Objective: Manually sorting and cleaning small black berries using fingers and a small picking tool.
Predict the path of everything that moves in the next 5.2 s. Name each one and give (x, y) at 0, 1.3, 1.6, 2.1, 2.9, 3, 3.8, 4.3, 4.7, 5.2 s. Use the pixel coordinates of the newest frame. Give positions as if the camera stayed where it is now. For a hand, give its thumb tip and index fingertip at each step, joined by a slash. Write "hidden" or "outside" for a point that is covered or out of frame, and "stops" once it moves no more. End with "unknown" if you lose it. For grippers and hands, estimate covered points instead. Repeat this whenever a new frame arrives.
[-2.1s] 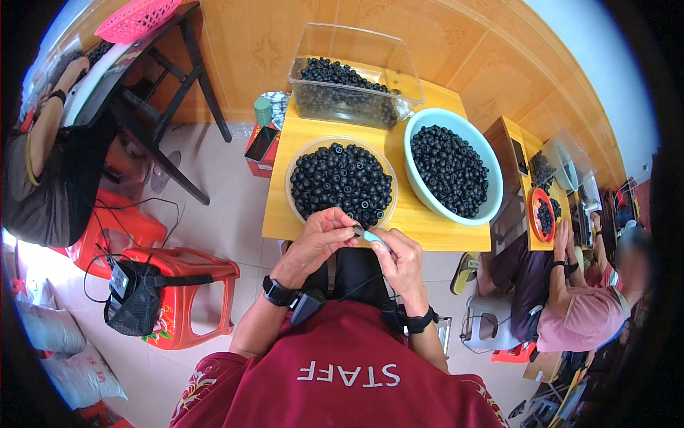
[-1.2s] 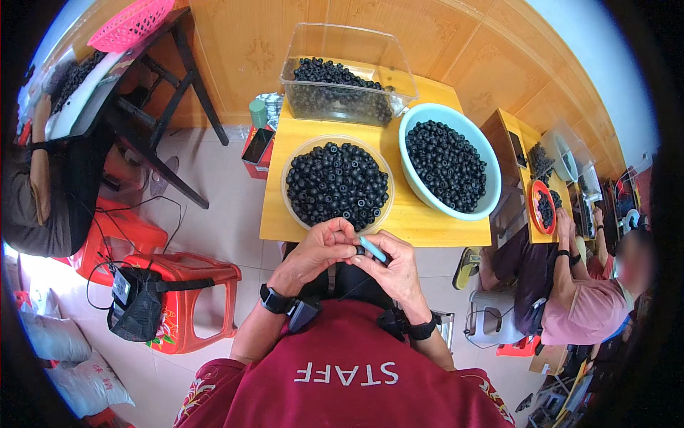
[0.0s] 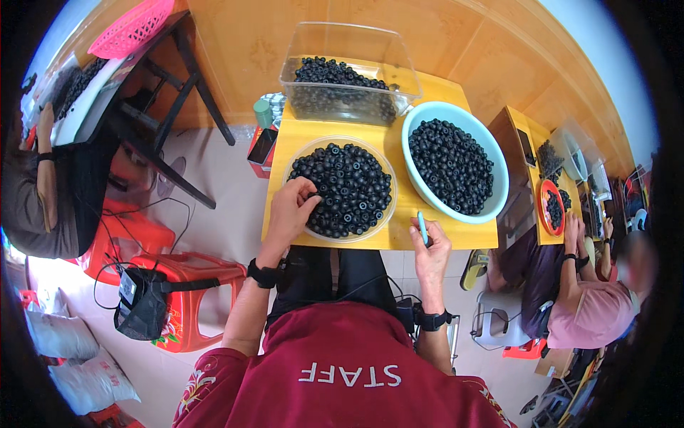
small teal-handled picking tool: (422, 227) (369, 242) (369, 241) (391, 242) (450, 182) (450, 185) (416, 228) (397, 240) (372, 241) (372, 241)
left hand: (314, 201)/(312, 190) (346, 230)/(352, 224) (346, 231)/(351, 226) (355, 242)/(357, 231) (295, 209)/(295, 204) (296, 209)/(296, 204) (329, 211)/(334, 200) (341, 218)/(351, 207) (348, 227)/(353, 215) (347, 230)/(349, 220)
right hand: (414, 229)/(417, 220) (372, 251)/(374, 239) (374, 246)/(375, 235) (375, 249)/(378, 231) (447, 192)/(454, 179) (446, 194)/(452, 180) (413, 234)/(415, 226) (392, 240)/(392, 231) (373, 247)/(374, 237) (371, 247)/(374, 239)

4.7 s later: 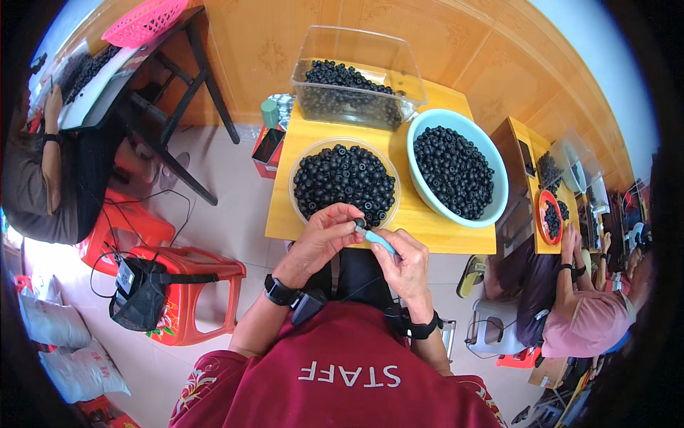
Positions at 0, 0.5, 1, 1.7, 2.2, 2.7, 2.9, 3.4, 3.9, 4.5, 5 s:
small teal-handled picking tool: (375, 239) (375, 239) (378, 239) (383, 240) (386, 247) (464, 128) (468, 138) (427, 223) (414, 231) (376, 236) (376, 235)
small black berry: (359, 224) (359, 225) (359, 231) (368, 245) (371, 253) hidden hidden hidden hidden hidden hidden
small black berry: hidden hidden hidden hidden hidden hidden hidden hidden (351, 199) (363, 223) (363, 225)
left hand: (352, 224)/(358, 213) (352, 227)/(354, 218) (351, 229)/(352, 224) (364, 244)/(360, 237) (365, 253)/(363, 242) (329, 217)/(329, 212) (327, 206)/(326, 203) (345, 187)/(344, 180) (345, 198)/(349, 190) (354, 220)/(361, 211) (355, 224)/(357, 220)
right hand: (376, 245)/(378, 236) (374, 245)/(377, 237) (376, 245)/(380, 236) (365, 253)/(369, 237) (371, 257)/(372, 247) (448, 141)/(451, 134) (449, 147)/(452, 137) (412, 229)/(411, 223) (407, 235)/(402, 230) (377, 241)/(378, 233) (380, 240)/(381, 231)

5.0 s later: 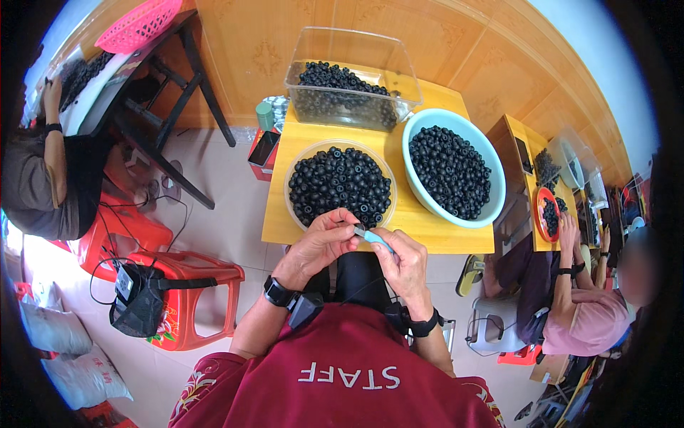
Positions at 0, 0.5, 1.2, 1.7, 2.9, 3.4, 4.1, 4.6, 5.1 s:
small teal-handled picking tool: (373, 238) (396, 238) (399, 226) (392, 232) (409, 231) (394, 232) (374, 238) (386, 228) (385, 243)
small black berry: (359, 228) (365, 235) (369, 248) (379, 230) hidden hidden hidden hidden hidden
small black berry: hidden hidden hidden hidden hidden (352, 216) (359, 226) (361, 241) (367, 241)
left hand: (352, 228)/(353, 223) (358, 237)/(358, 228) (364, 249)/(365, 236) (358, 238)/(356, 231) (347, 189)/(347, 180) (345, 212)/(355, 203) (352, 226)/(355, 221) (356, 239)/(356, 234) (362, 242)/(361, 231)
right hand: (376, 243)/(377, 234) (382, 246)/(386, 230) (383, 238)/(380, 238) (381, 237)/(381, 224) (397, 237)/(396, 233) (395, 238)/(391, 233) (374, 243)/(375, 235) (390, 238)/(393, 231) (364, 252)/(373, 233)

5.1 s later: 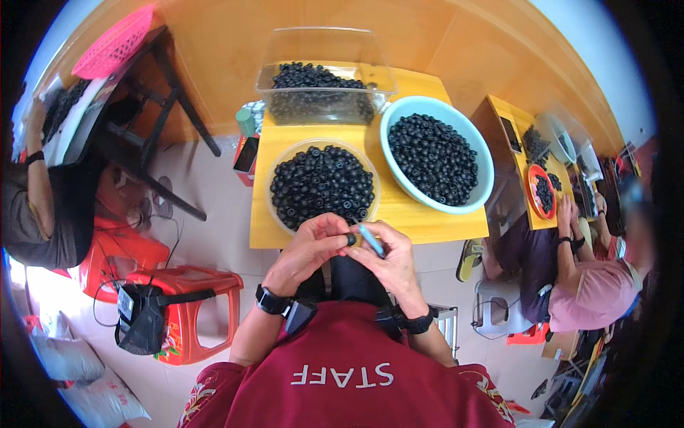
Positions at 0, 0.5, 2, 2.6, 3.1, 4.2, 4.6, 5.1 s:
small teal-handled picking tool: (370, 239) (371, 247) (396, 234) (371, 243) (355, 238) (365, 240) (371, 247) (478, 188)
small black berry: (351, 239) (357, 252) hidden hidden hidden hidden hidden hidden
small black berry: hidden hidden hidden (340, 226) (339, 227) (348, 249) (356, 254) hidden
left hand: (345, 240)/(343, 229) (351, 253)/(352, 237) (331, 227)/(327, 209) (330, 225)/(338, 216) (329, 227)/(337, 219) (345, 248)/(343, 236) (349, 252)/(350, 239) (308, 218)/(306, 213)
right hand: (349, 250)/(356, 229) (357, 258)/(356, 251) (394, 238)/(395, 233) (366, 246)/(367, 237) (355, 246)/(357, 236) (347, 253)/(348, 244) (358, 258)/(356, 252) (470, 195)/(479, 186)

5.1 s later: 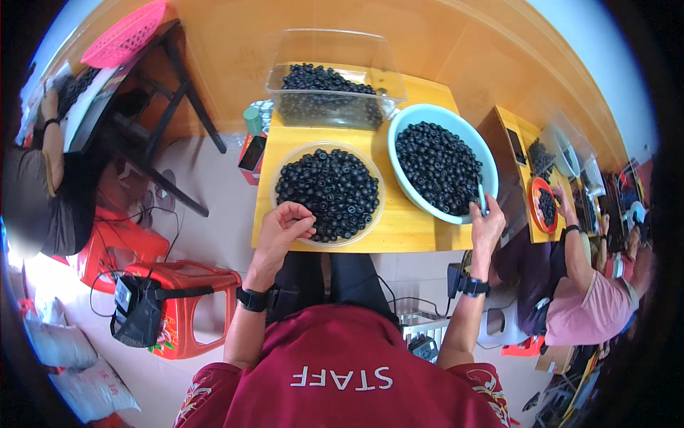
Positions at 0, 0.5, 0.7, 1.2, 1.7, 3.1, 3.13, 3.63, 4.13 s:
small teal-handled picking tool: (482, 198) (415, 233) (403, 239) (390, 242) (356, 242) (362, 248) (363, 248) (400, 234) (440, 176)
small black berry: hidden hidden hidden (330, 216) (341, 228) (346, 255) (345, 256) (382, 237) hidden
left hand: (312, 220)/(310, 215) (327, 220)/(325, 209) (329, 218)/(328, 208) (322, 216)/(327, 206) (330, 228)/(337, 218) (343, 255)/(341, 240) (342, 257)/(341, 242) (346, 250)/(344, 235) (312, 224)/(311, 218)
right hand: (474, 204)/(483, 196) (410, 236)/(414, 228) (398, 242)/(401, 236) (385, 244)/(388, 238) (356, 249)/(358, 238) (345, 259)/(346, 249) (346, 259)/(346, 251) (386, 241)/(386, 232) (427, 184)/(432, 173)

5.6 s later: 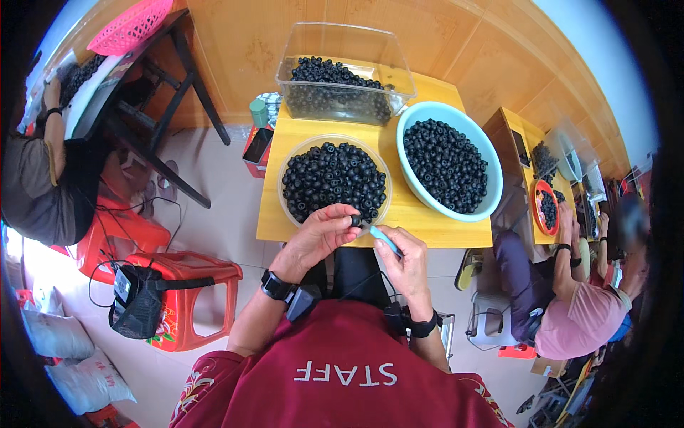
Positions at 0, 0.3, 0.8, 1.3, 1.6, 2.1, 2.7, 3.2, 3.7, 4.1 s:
small teal-handled picking tool: (383, 239) (369, 235) (373, 233) (388, 240) (376, 238) (419, 234) (467, 220) (422, 235) (390, 238) (370, 240)
small black berry: (356, 220) (356, 223) (357, 224) (364, 237) (358, 250) (403, 234) hidden hidden hidden hidden
left hand: (346, 219)/(354, 211) (346, 222)/(355, 215) (348, 222)/(352, 217) (358, 235)/(357, 228) (355, 246)/(355, 236) (363, 247)/(366, 235) (343, 225)/(342, 220) (348, 228)/(355, 225) (345, 222)/(352, 213) (347, 226)/(353, 217)
right hand: (377, 242)/(379, 232) (370, 243)/(372, 232) (375, 237)/(377, 227) (372, 245)/(376, 229) (363, 250)/(359, 243) (404, 239)/(407, 231) (459, 220)/(466, 212) (415, 236)/(418, 230) (388, 241)/(388, 233) (370, 247)/(372, 239)

